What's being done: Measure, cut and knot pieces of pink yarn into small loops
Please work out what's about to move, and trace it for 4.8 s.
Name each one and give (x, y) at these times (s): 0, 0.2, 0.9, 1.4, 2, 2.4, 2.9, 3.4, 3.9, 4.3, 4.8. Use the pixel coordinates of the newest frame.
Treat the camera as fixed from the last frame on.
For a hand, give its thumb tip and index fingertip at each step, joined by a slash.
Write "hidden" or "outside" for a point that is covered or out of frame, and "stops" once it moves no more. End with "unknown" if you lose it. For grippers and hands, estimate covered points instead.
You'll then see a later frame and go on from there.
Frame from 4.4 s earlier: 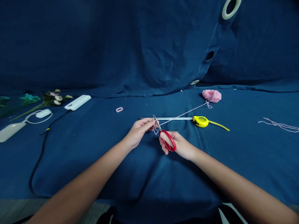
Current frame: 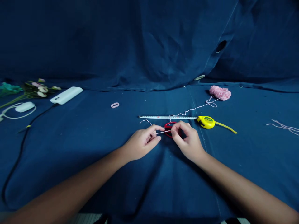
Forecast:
short piece of pink yarn: (159, 133) (161, 131) (163, 121) (163, 118) (164, 119) (160, 126) (161, 135) (160, 135) (161, 135) (160, 136) (158, 132)
left hand: (160, 138)/(164, 132) (159, 134)/(161, 138) (150, 124)/(151, 127) (139, 114)/(141, 119) (143, 117)/(144, 121) (141, 119)/(137, 128) (147, 124)/(141, 132) (147, 124)/(142, 132) (147, 123)/(143, 131) (148, 122)/(146, 126) (151, 126)/(154, 125)
right hand: (173, 132)/(173, 135) (171, 133)/(172, 134) (182, 121)/(181, 126) (186, 120)/(186, 125) (186, 119)/(187, 126) (181, 125)/(185, 131) (179, 124)/(183, 133) (175, 125)/(172, 112) (170, 128)/(166, 119) (176, 126)/(171, 120) (165, 140)/(160, 132)

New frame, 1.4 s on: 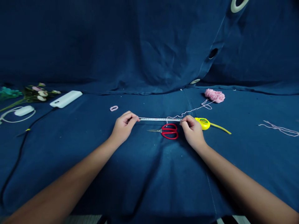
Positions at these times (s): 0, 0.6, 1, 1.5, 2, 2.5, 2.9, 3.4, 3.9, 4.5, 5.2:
short piece of pink yarn: (160, 120) (161, 121) (158, 128) (159, 137) (158, 137) (159, 137) (158, 137) (156, 134) (156, 140) (154, 133) (158, 137)
left hand: (137, 117)/(139, 122) (141, 119)/(142, 124) (139, 122)/(136, 130) (145, 126)/(140, 134) (145, 126)/(140, 134) (145, 125)/(141, 133) (146, 124)/(144, 128) (149, 128)/(151, 127) (156, 136)/(155, 142) (153, 133)/(158, 130) (158, 136)/(163, 132)
right hand: (183, 122)/(182, 127) (182, 121)/(183, 128) (178, 127)/(182, 133) (176, 126)/(180, 134) (172, 127)/(169, 114) (168, 130)/(164, 122) (172, 127)/(168, 122) (162, 141)/(158, 134) (163, 137)/(160, 141) (160, 142)/(159, 146) (161, 144)/(161, 149)

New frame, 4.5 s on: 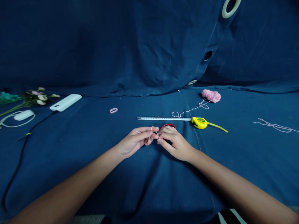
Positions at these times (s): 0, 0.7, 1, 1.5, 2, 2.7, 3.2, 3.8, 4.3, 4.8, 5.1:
short piece of pink yarn: (153, 133) (157, 137) (160, 141) (156, 134) (160, 141) (157, 131) (157, 139) (155, 140) (155, 138) (159, 125) (157, 122)
left hand: (153, 132)/(157, 130) (158, 136)/(162, 132) (157, 144)/(162, 150) (156, 134)/(161, 128) (161, 145)/(163, 147) (153, 138)/(162, 125) (157, 139)/(163, 133) (153, 134)/(149, 140) (153, 133)/(146, 140) (149, 115)/(149, 123) (149, 115)/(151, 121)
right hand: (159, 141)/(159, 146) (161, 143)/(161, 148) (165, 137)/(168, 144) (159, 143)/(162, 148) (164, 138)/(166, 144) (161, 142)/(163, 148) (163, 139)/(167, 147) (160, 144)/(156, 134) (154, 147)/(152, 143) (165, 126)/(166, 130) (162, 132)/(159, 129)

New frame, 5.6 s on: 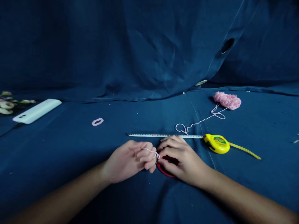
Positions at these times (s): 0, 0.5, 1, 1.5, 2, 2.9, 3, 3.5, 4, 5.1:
short piece of pink yarn: (155, 153) (159, 145) (157, 142) stops
left hand: (144, 142)/(137, 156) (141, 135)/(147, 146) (140, 134)/(150, 141) (143, 137)/(152, 144) (143, 137)/(152, 146) (142, 135)/(139, 145) (143, 136)/(138, 146) (144, 136)/(143, 146) (144, 137)/(144, 146) (151, 144)/(162, 132)
right hand: (161, 161)/(158, 161) (169, 146)/(170, 157) (167, 147)/(174, 160) (167, 149)/(177, 161) (168, 145)/(170, 157) (168, 144)/(170, 157) (168, 144)/(170, 157) (168, 143)/(170, 157) (167, 144)/(170, 157) (167, 147)/(172, 159)

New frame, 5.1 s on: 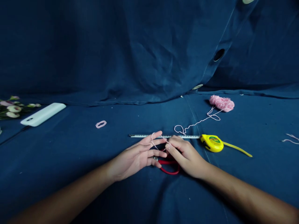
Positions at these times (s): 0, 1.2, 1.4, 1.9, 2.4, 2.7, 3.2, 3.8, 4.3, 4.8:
short piece of pink yarn: (158, 141) (169, 159) (167, 158) (168, 148) (164, 142) (162, 155) (160, 154) (157, 154) (159, 152) (163, 162)
left hand: (152, 143)/(162, 133) (165, 170)/(172, 176) (164, 166)/(168, 176) (160, 162)/(155, 182) (161, 158)/(161, 131) (161, 161)/(170, 150) (160, 155)/(168, 149) (157, 151)/(164, 152) (162, 159)/(165, 141) (165, 163)/(163, 162)
right hand: (166, 146)/(171, 157) (172, 146)/(173, 155) (172, 146)/(172, 155) (180, 136)/(179, 147) (179, 148)/(181, 158) (171, 153)/(178, 163) (170, 153)/(176, 163) (165, 162)/(169, 170) (167, 159)/(174, 168) (167, 160)/(175, 168)

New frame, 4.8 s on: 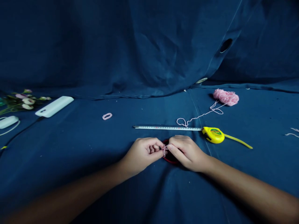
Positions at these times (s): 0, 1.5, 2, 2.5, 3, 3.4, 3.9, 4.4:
short piece of pink yarn: (165, 151) (167, 147) (163, 148) (163, 145) (166, 144) (169, 148) (166, 148) (166, 147)
left hand: (166, 152)/(165, 151) (163, 150)/(160, 157) (162, 147)/(161, 154) (161, 144)/(162, 151) (164, 149)/(162, 157) (164, 152)/(160, 160) (161, 150)/(156, 159) (163, 150)/(157, 160)
right hand: (168, 148)/(176, 156) (174, 144)/(183, 153) (168, 147)/(164, 145) (164, 148)/(164, 145) (168, 143)/(168, 148) (176, 145)/(178, 153) (173, 145)/(179, 153) (170, 146)/(178, 155)

